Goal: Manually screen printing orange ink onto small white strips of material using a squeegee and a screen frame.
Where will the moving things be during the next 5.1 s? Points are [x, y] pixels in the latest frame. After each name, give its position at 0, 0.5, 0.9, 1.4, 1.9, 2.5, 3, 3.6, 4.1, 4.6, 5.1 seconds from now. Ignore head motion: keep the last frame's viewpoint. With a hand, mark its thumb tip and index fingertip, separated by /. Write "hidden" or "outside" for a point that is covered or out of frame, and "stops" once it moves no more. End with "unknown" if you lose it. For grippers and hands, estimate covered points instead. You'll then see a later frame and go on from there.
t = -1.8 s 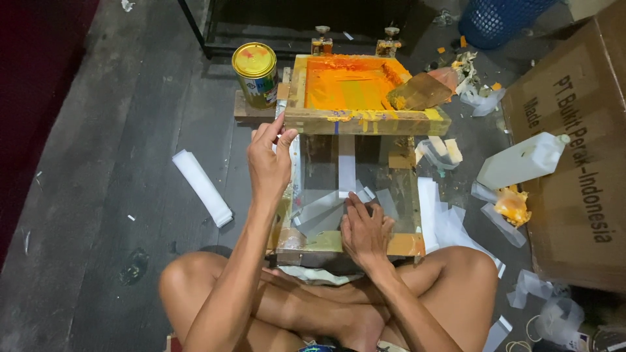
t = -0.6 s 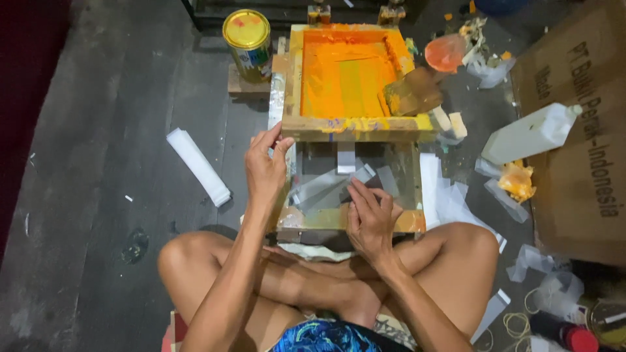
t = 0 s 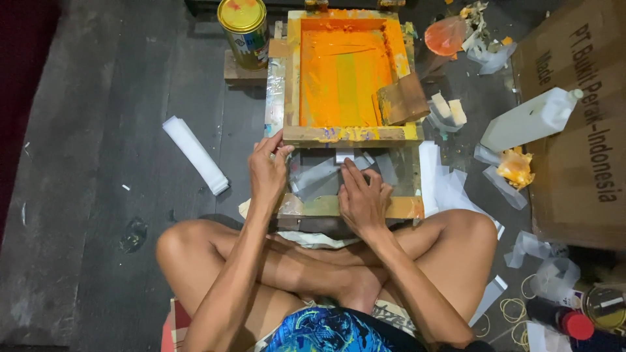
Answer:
wooden squeegee: [402, 100] [402, 100] [402, 100] [402, 100] [383, 98] [356, 58] [362, 108] [354, 48] [364, 106] [351, 54] [353, 73]
left hand: [293, 147]/[286, 130] [292, 159]/[288, 146] [292, 161]/[289, 149] [309, 142]/[287, 131] [305, 98]/[288, 92] [326, 99]/[333, 87] [330, 147]/[327, 140] [323, 92]/[328, 82] [324, 142]/[329, 132] [331, 102]/[324, 77] [319, 111]/[322, 100]
right hand: [337, 181]/[344, 165] [349, 187]/[343, 172] [341, 183]/[343, 177] [383, 165]/[383, 146] [370, 143]/[379, 134] [360, 95]/[353, 86] [356, 150]/[361, 115] [351, 88]/[358, 83] [360, 136]/[361, 123] [351, 104]/[362, 65] [352, 106]/[353, 100]

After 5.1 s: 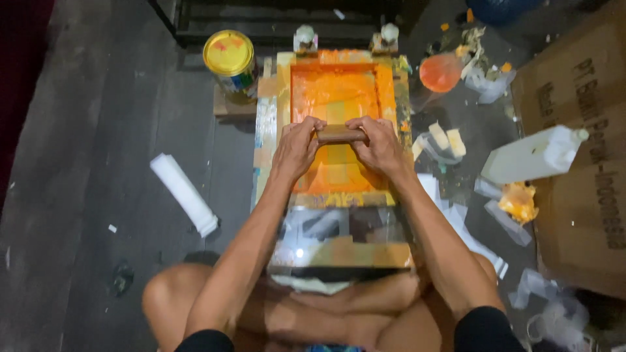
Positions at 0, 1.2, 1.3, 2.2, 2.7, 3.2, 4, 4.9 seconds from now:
wooden squeegee: [340, 135] [341, 122] [340, 128] [341, 119] [341, 139] [342, 168] [338, 136] [343, 104]
left hand: [315, 141]/[318, 131] [319, 129]/[321, 115] [315, 134]/[320, 121] [326, 119]/[314, 88] [316, 147]/[323, 132] [320, 174]/[318, 146] [318, 143]/[324, 129] [326, 118]/[323, 97]
right hand: [349, 136]/[350, 131] [352, 125]/[352, 117] [353, 132]/[354, 123] [354, 131]/[361, 97] [354, 144]/[356, 137] [356, 179]/[359, 153] [352, 140]/[353, 133] [358, 116]/[366, 81]

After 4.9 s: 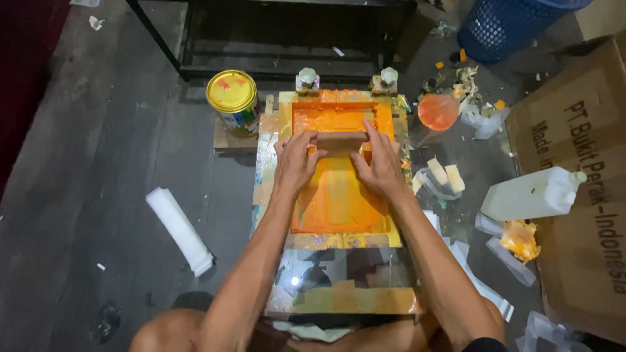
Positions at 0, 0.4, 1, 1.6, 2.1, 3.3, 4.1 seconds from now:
wooden squeegee: [340, 143] [338, 172] [337, 203] [336, 134] [338, 202] [340, 189] [471, 199]
left hand: [324, 154]/[321, 135] [314, 177]/[320, 164] [319, 214]/[314, 192] [321, 144]/[318, 129] [313, 208]/[318, 193] [316, 195]/[322, 180] [417, 219]/[419, 174]
right hand: [354, 153]/[362, 122] [352, 176]/[348, 168] [352, 215]/[356, 186] [352, 142]/[357, 115] [352, 203]/[357, 198] [353, 189]/[354, 184] [480, 216]/[484, 210]

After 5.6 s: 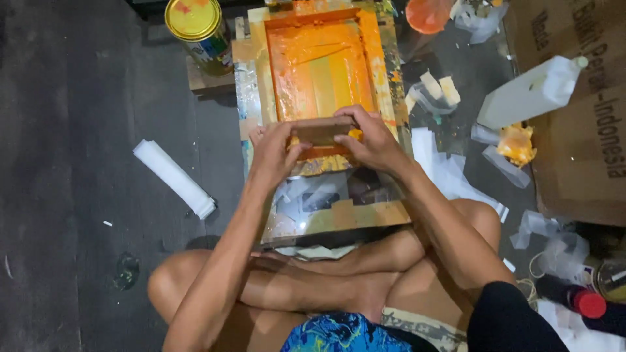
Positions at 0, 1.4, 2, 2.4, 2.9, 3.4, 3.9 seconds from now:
wooden squeegee: [324, 131] [326, 137] [301, 71] [297, 72] [313, 127] [338, 87] [359, 108]
left hand: [305, 150]/[303, 126] [303, 145]/[303, 129] [271, 93]/[267, 68] [272, 93]/[269, 63] [294, 138]/[291, 107] [294, 119]/[290, 92] [298, 112]/[293, 87]
right hand: [337, 137]/[336, 114] [342, 145]/[339, 125] [315, 74]/[304, 71] [315, 75]/[298, 69] [331, 127]/[314, 117] [353, 94]/[340, 83] [363, 118]/[370, 88]

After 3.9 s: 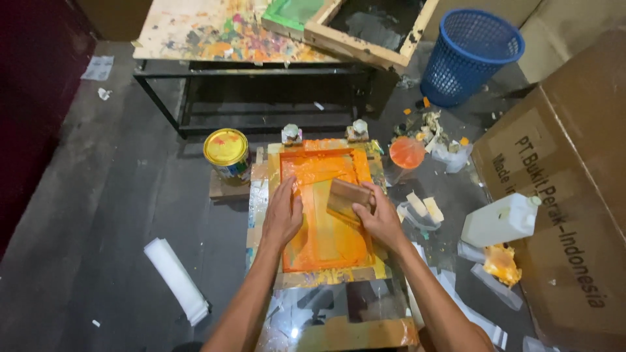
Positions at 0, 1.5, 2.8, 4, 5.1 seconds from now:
wooden squeegee: [350, 198] [347, 208] [318, 234] [326, 235] [371, 209]
left hand: [296, 199]/[294, 178] [303, 181]/[287, 164] [301, 234]/[305, 225] [303, 236]/[304, 226] [398, 235]/[392, 196]
right hand: [353, 207]/[360, 182] [345, 196]/[364, 179] [341, 235]/[327, 226] [349, 235]/[343, 225] [397, 207]/[388, 187]

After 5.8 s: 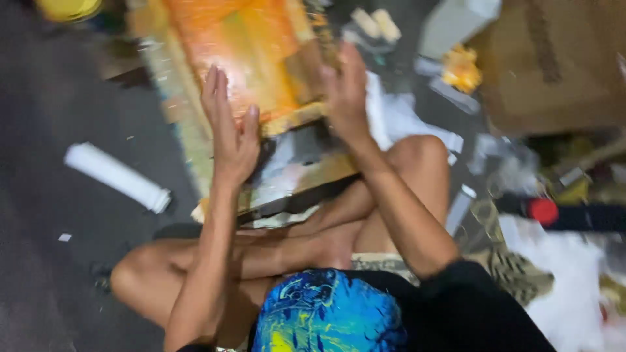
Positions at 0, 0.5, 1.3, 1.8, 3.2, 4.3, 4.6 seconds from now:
single translucent white strip: hidden [267, 137] [242, 151] [217, 171] hidden hidden hidden
stack of white strips: [117, 178] [117, 178] [117, 178] [117, 178] [149, 169] [139, 162] [140, 159]
left hand: [253, 108]/[224, 73] [218, 146]/[192, 135] [190, 111]/[161, 91] [216, 150]/[192, 134] [144, 179]/[141, 184] [137, 189]/[145, 185] [134, 189]/[150, 188]
right hand: [328, 73]/[341, 47] [347, 99]/[351, 86] [293, 170]/[288, 167] [254, 140]/[252, 134] [157, 175]/[166, 170] [149, 177]/[155, 170] [152, 185]/[163, 165]

